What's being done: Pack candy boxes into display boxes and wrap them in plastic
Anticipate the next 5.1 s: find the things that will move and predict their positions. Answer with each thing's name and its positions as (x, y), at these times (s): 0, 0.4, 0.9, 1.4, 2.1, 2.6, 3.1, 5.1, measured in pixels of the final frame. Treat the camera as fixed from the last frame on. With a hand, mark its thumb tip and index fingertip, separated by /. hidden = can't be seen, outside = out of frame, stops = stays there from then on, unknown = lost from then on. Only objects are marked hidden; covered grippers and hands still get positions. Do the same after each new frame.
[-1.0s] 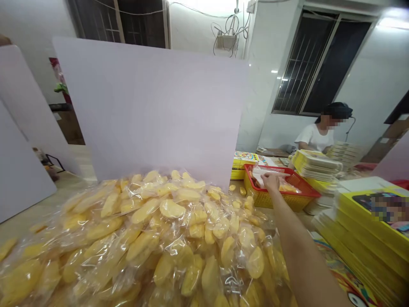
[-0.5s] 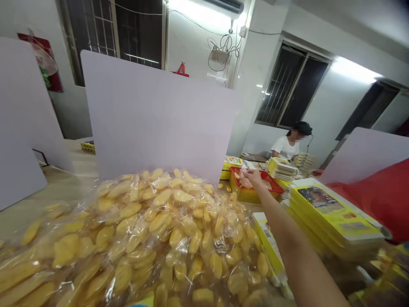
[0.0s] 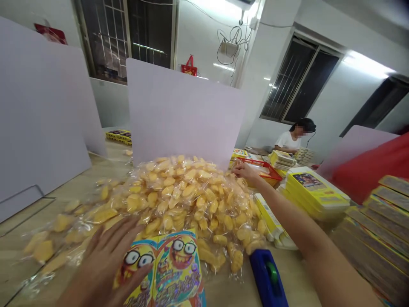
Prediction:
clear plastic bag: (235, 177) (230, 191) (232, 208) (226, 239) (202, 238) (193, 272) (207, 261) (193, 293)
left hand: (150, 255)/(155, 226) (220, 192)/(232, 176) (217, 207)/(215, 210) (220, 219)/(219, 222) (132, 244)/(133, 243) outside (189, 289)/(187, 290) outside
right hand: (231, 171)/(236, 174) (226, 182)/(226, 184) (240, 201)/(244, 196) (225, 219)/(228, 215) (197, 242)/(195, 243) (182, 282)/(177, 292) (196, 281)/(202, 270) unknown

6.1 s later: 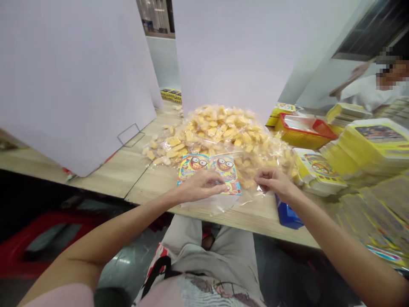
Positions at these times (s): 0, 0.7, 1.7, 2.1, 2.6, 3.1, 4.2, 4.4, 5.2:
clear plastic bag: (230, 181) (217, 186) (208, 176) stops
right hand: (251, 179)/(259, 184) (247, 189)/(247, 187) (235, 182)/(241, 189) (234, 184)/(239, 191) (234, 185)/(239, 192) (236, 183)/(241, 188) (235, 185)/(242, 193) stops

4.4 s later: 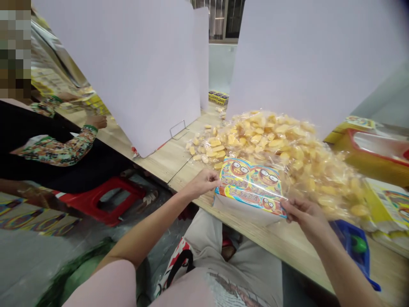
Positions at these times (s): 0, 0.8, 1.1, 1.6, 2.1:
right hand: (282, 202)/(288, 213) (282, 202)/(288, 213) (281, 201)/(288, 212) (281, 197)/(288, 209) (279, 198)/(285, 205)

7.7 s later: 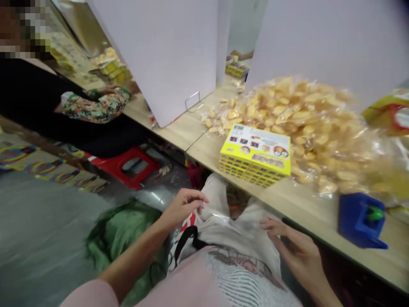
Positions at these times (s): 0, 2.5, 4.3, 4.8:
strip of clear tape: (231, 219) (223, 220) (261, 162) (258, 149)
left hand: (205, 201)/(210, 204) (207, 223)/(211, 227) (227, 153)/(222, 159) (233, 143)/(232, 147)
right hand: (272, 235)/(270, 236) (294, 296)/(301, 302) (299, 175)/(298, 175) (287, 160)/(285, 162)

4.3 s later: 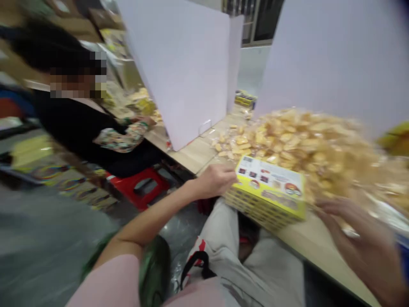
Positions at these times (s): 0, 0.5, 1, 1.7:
strip of clear tape: (275, 192) (272, 177) stops
left hand: (240, 181)/(235, 186) (246, 169)/(245, 173) (246, 165)/(242, 170) (243, 166)/(239, 172)
right hand: (319, 210)/(318, 209) (305, 191)/(303, 192) (302, 183)/(302, 190) (300, 185)/(302, 193)

